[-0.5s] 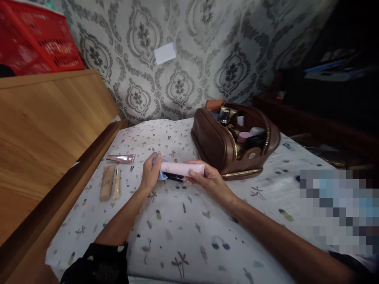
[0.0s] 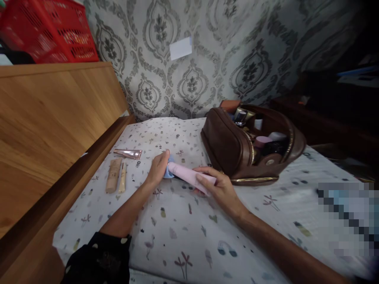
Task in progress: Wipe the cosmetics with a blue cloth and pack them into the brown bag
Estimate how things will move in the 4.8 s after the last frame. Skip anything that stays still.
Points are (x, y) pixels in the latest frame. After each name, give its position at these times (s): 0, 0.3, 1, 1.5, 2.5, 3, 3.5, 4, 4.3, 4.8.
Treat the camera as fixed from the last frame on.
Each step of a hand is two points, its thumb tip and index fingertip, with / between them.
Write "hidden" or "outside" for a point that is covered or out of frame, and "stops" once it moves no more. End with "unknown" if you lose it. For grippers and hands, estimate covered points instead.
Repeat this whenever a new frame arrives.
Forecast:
blue cloth: (169, 168) (170, 170) (166, 166) (167, 163) (169, 157) (178, 157) (199, 163) (196, 163) (200, 168) (199, 164)
pale pink tube: (191, 177) (190, 181) (184, 174) (185, 175) (180, 173) (184, 165) (195, 156) (191, 173) (196, 177) (193, 186)
right hand: (194, 175)/(192, 173) (193, 174)/(192, 180) (191, 183)/(187, 178) (195, 176)/(186, 183) (201, 173)/(188, 176) (196, 190)/(186, 165) (219, 170)/(196, 161) (193, 186)/(193, 162) (208, 178)/(198, 169) (212, 186)/(193, 165)

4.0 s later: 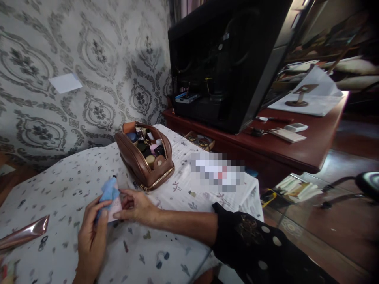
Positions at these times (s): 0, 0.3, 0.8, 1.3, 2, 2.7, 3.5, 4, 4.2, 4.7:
blue cloth: (108, 195) (113, 198) (107, 197) (74, 212) (122, 162) (124, 151) (124, 151) (122, 162) (104, 185) (99, 208)
pale pink tube: (114, 205) (119, 207) (114, 220) (99, 209) (145, 139) (139, 132) (129, 136) (131, 137) stops
black tube with silver cap: (103, 217) (103, 217) (103, 217) (103, 217) (103, 217) (103, 217) (103, 217) (103, 217) (103, 217) (115, 211)
left hand: (106, 208)/(109, 202) (112, 211)/(113, 206) (106, 207)/(107, 199) (63, 185)/(66, 186) (118, 130)/(120, 135) (122, 155)/(131, 149) (124, 157)/(132, 148) (118, 165)/(123, 155) (99, 184)/(105, 176) (113, 215)/(120, 206)
right hand: (108, 224)/(113, 192) (116, 207)/(117, 197) (113, 217)/(104, 200) (113, 218)/(103, 198) (175, 124)/(169, 127) (147, 123)/(144, 126) (137, 139)/(131, 138) unknown

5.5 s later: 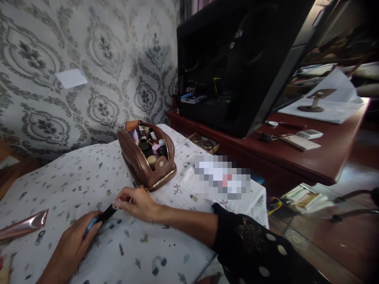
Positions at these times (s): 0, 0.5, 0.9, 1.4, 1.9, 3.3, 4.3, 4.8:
blue cloth: (91, 226) (106, 204) (97, 215) (97, 252) (99, 230) (87, 234) (93, 199) (107, 185)
black tube with silver cap: (105, 215) (79, 238) (109, 206) (105, 213) (115, 207) (118, 223) (117, 190) (130, 175)
left hand: (98, 222)/(101, 214) (118, 217)/(117, 200) (105, 220)/(100, 203) (97, 216)/(104, 223) (92, 211)/(97, 220) (85, 204)/(90, 204) (91, 159)/(91, 165) (105, 144)/(103, 150)
right hand: (113, 206)/(115, 205) (112, 211)/(118, 212) (113, 196)/(120, 201) (107, 224)/(108, 217) (103, 217)/(112, 210) (105, 210)/(109, 220) (120, 188)/(106, 204) (134, 172)/(130, 166)

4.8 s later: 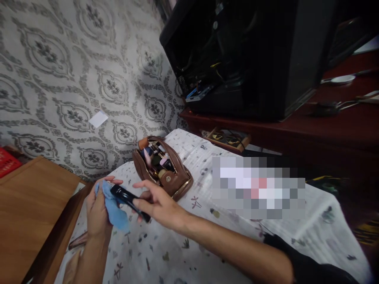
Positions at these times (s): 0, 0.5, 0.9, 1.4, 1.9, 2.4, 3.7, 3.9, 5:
blue cloth: (115, 211) (141, 184) (141, 185) (141, 191) (142, 191) (142, 192) (94, 280) (115, 257) (123, 238)
black tube with silver cap: (130, 201) (154, 172) (163, 139) (152, 166) (154, 175) hidden hidden hidden hidden
slim beige tube with silver cap: (79, 277) (79, 277) (79, 277) (79, 277) (79, 277) (79, 277) (111, 266) (120, 263) (134, 223)
left hand: (106, 179)/(112, 180) (134, 155)/(140, 153) (147, 181)/(150, 175) (144, 184)/(148, 175) (144, 184)/(149, 175) (141, 186)/(141, 172) (95, 256)/(96, 252) (117, 230)/(120, 218) (121, 215)/(128, 211)
right hand: (126, 201)/(132, 192) (151, 178)/(156, 174) (159, 146)/(160, 139) (155, 164)/(143, 164) (158, 173)/(149, 173) (152, 164)/(144, 166) (148, 234)/(139, 239) (134, 241)/(131, 234) (136, 228)/(140, 224)

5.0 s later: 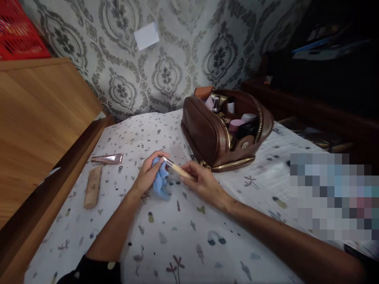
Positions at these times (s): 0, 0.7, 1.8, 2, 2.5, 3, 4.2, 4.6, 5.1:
blue cloth: (160, 178) (158, 179) (165, 188) (168, 185) (159, 198) (158, 196) (166, 185) (154, 193) (162, 189)
slim beige tube with silver cap: (179, 170) (180, 178) (174, 181) (175, 177) (165, 201) (178, 184) (174, 181) (175, 181) (182, 176)
left hand: (165, 157)/(168, 157) (164, 157)/(167, 158) (165, 155)/(171, 166) (176, 164)/(179, 167) (184, 183)/(181, 190) (181, 193)/(177, 191) (182, 185)/(185, 175) (173, 189)/(171, 186) (180, 183)/(181, 175)
right hand: (179, 176)/(180, 174) (178, 173)/(177, 169) (172, 183)/(173, 183) (174, 179)/(174, 179) (177, 172)/(176, 169) (181, 167)/(193, 175) (178, 173)/(179, 170) (185, 163)/(193, 169) (186, 164)/(191, 171)

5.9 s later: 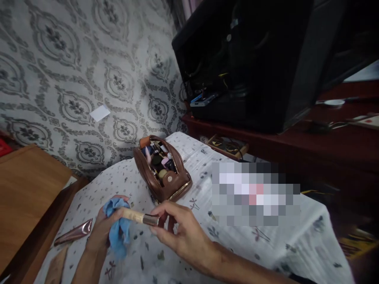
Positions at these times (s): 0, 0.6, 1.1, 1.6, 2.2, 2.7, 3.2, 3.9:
blue cloth: (118, 226) (139, 209) (137, 202) (128, 205) (132, 219) (136, 227) (131, 233) (113, 245)
slim beige tube with silver cap: (136, 216) (165, 205) (157, 206) (158, 159) (155, 164) (151, 164) (155, 167) (155, 167)
left hand: (126, 205)/(124, 200) (149, 195)/(146, 193) (145, 184)/(144, 179) (127, 189)/(128, 186) (135, 203)/(136, 202) (139, 213)/(142, 213) (134, 220)/(137, 218) (115, 227)/(119, 229)
right hand: (152, 229)/(151, 223) (184, 206)/(181, 206) (167, 227)/(177, 225) (171, 167)/(175, 173) (162, 167)/(162, 166) (157, 167)/(157, 166) (157, 159)/(160, 163) (158, 166)/(158, 165)

